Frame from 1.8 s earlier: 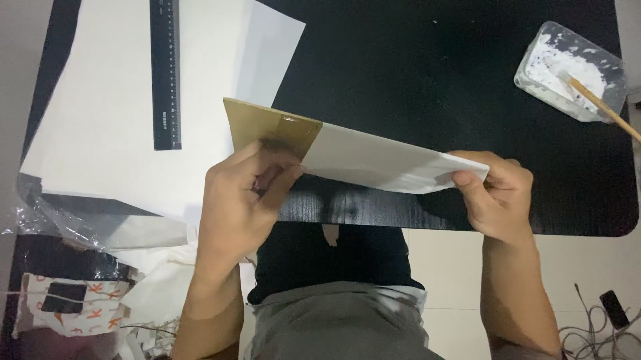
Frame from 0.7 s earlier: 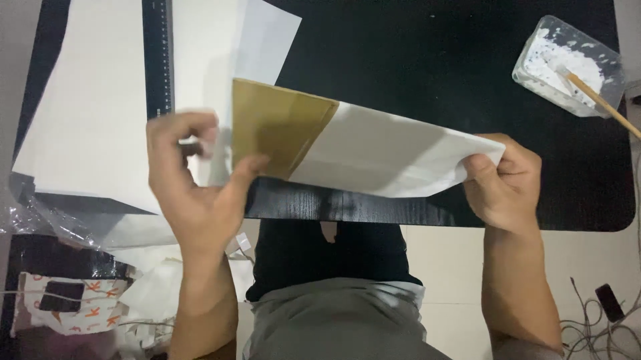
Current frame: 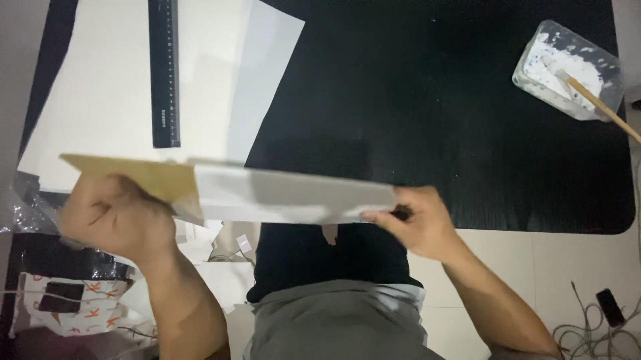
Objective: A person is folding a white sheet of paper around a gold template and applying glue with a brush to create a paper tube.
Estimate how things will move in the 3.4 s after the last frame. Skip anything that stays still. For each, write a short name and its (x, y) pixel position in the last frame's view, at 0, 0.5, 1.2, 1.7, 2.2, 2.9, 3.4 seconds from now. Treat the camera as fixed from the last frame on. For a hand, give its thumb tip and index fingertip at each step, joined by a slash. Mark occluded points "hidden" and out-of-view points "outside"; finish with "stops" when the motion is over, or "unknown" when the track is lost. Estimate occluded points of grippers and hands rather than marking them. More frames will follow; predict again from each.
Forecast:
gold cardboard template: (170, 185) (124, 197) (178, 130) (359, 128) (371, 140) stops
folded white paper sleeve: (290, 197) (261, 216) (531, 127) (488, 113) (392, 20) outside outside
black ruler: (164, 62) (164, 62) (164, 62) (164, 62) (165, 26) outside outside
left hand: (110, 177)/(131, 209) (44, 178)/(85, 220) (25, 62)/(51, 72) (388, 42)/(378, 32) (183, 13)/outside outside outside
right hand: (367, 216)/(362, 200) (348, 245)/(347, 232) (580, 182)/(595, 153) (553, 167)/(601, 156) (457, 49)/(471, 33) unknown

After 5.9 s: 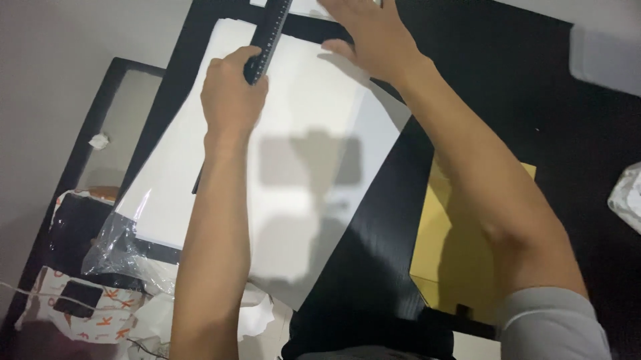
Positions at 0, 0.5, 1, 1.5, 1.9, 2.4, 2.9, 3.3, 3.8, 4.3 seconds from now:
folded white paper sleeve: (316, 5) (340, 10) stops
white paper sheet: (290, 165) (290, 165) (288, 156) (285, 159) (292, 168) (322, 196) (326, 217) (326, 217) (329, 217) (321, 213)
left hand: (255, 77)/(260, 52) (261, 74)/(270, 61) (266, 77)/(269, 64) (264, 75)/(268, 64) (261, 76)/(266, 65) (266, 72)/(270, 65) (265, 69)/(269, 62) (265, 70)/(269, 67) (267, 70)/(271, 67) (270, 74)/(268, 63)
right hand: (322, 41)/outside (389, 107)/(396, 89) (383, 98)/(390, 91) (373, 94)/(375, 96) (382, 103)/(402, 114) (425, 172)/(449, 184) (456, 186)/(453, 175) (390, 221)/(386, 190) (371, 181)/(374, 131) (368, 106)/(383, 65)

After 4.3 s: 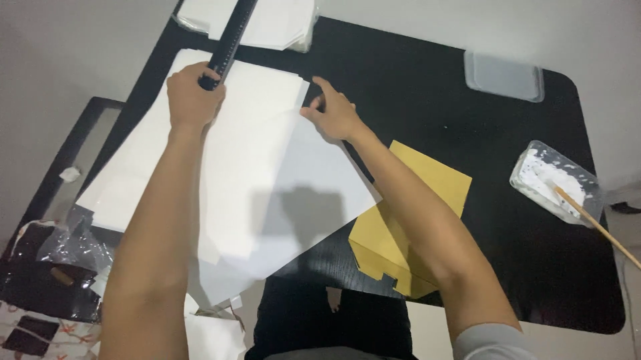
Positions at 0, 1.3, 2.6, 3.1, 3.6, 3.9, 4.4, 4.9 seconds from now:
gold cardboard template: (401, 225) (401, 225) (517, 265) outside (489, 205) (432, 181) (438, 164) (423, 166)
black ruler: (212, 74) (219, 72) (203, 97) stops
white paper sheet: (270, 205) (326, 219) (378, 188) (381, 190) (371, 207) (381, 217) (396, 215) (404, 206)
left hand: (220, 86)/(219, 77) (225, 81)/(226, 78) (352, 178)/(353, 150) (365, 182)/(357, 161) (346, 196)/(351, 181) (337, 205)/(344, 189) (349, 208)/(352, 185) (357, 207)/(357, 176)
right hand: (302, 109)/(314, 78) (393, 180)/(392, 185) (467, 319)/(505, 260) outside/(623, 329) (467, 228)/(460, 232) (443, 192)/(424, 184) (447, 170)/(464, 136) (435, 185)/(441, 146)

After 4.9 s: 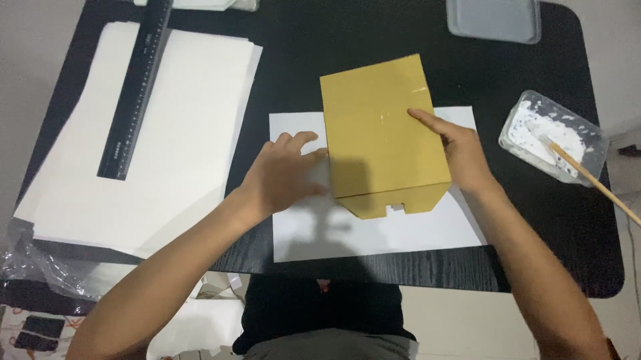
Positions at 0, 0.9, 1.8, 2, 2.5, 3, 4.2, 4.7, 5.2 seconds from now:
gold cardboard template: (383, 138) (371, 143) (365, 144) (365, 144) (362, 142) (366, 142) (363, 135) (371, 146) (370, 144)
left hand: (325, 187)/(323, 152) (308, 126)/(321, 107) (316, 138)/(316, 134) (315, 140)/(315, 137) (318, 139)/(313, 127) (318, 144)/(313, 123) (313, 143)/(310, 128) (317, 149)/(318, 132) (318, 149)/(319, 134)
right hand: (410, 154)/(414, 108) (423, 133)/(414, 113) (414, 141)/(416, 127) (413, 140)/(415, 128) (411, 146)/(413, 143) (415, 151)/(417, 136) (412, 154)/(412, 140) (421, 167)/(420, 149) (418, 199)/(421, 148)

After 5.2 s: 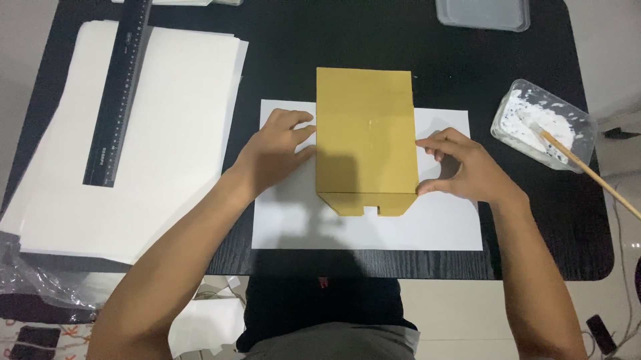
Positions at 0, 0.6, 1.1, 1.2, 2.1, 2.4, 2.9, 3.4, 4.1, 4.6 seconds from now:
gold cardboard template: (366, 141) (366, 139) (367, 141) (365, 139) (366, 138) (366, 139) (365, 138) (385, 140) (378, 139) (373, 139)
white paper sheet: (366, 174) (366, 174) (366, 174) (366, 174) (367, 177) (370, 180) (378, 225) (396, 220) (398, 222) (401, 216)
left hand: (314, 148)/(314, 132) (317, 144)/(312, 128) (316, 144)/(313, 128) (317, 144)/(313, 127) (300, 139)/(284, 91) (281, 138)/(256, 83) (312, 122)/(303, 126) (364, 141)/(358, 140) (347, 156)/(360, 136) (340, 164)/(355, 142)
right hand: (416, 194)/(417, 143) (416, 192)/(417, 139) (415, 195)/(416, 139) (414, 194)/(415, 139) (405, 181)/(415, 133) (407, 179)/(416, 132) (407, 177)/(414, 133) (406, 177)/(415, 134) (408, 174)/(416, 134) (407, 164)/(410, 132)

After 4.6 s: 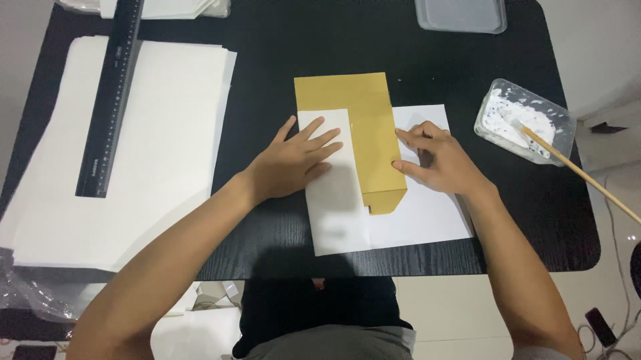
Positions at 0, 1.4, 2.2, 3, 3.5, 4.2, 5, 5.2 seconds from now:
left hand: (328, 166)/(342, 144) (331, 175)/(346, 152) (331, 178)/(348, 154) (338, 183)/(348, 155) (341, 183)/(349, 153) (341, 180)/(350, 151) (338, 175)/(349, 149) (337, 175)/(347, 142)
right hand: (393, 164)/(395, 133) (402, 151)/(396, 143) (402, 154)/(396, 146) (404, 153)/(422, 122) (402, 155)/(394, 134) (401, 150)/(400, 129) (440, 147)/(465, 113) (433, 138)/(451, 118)

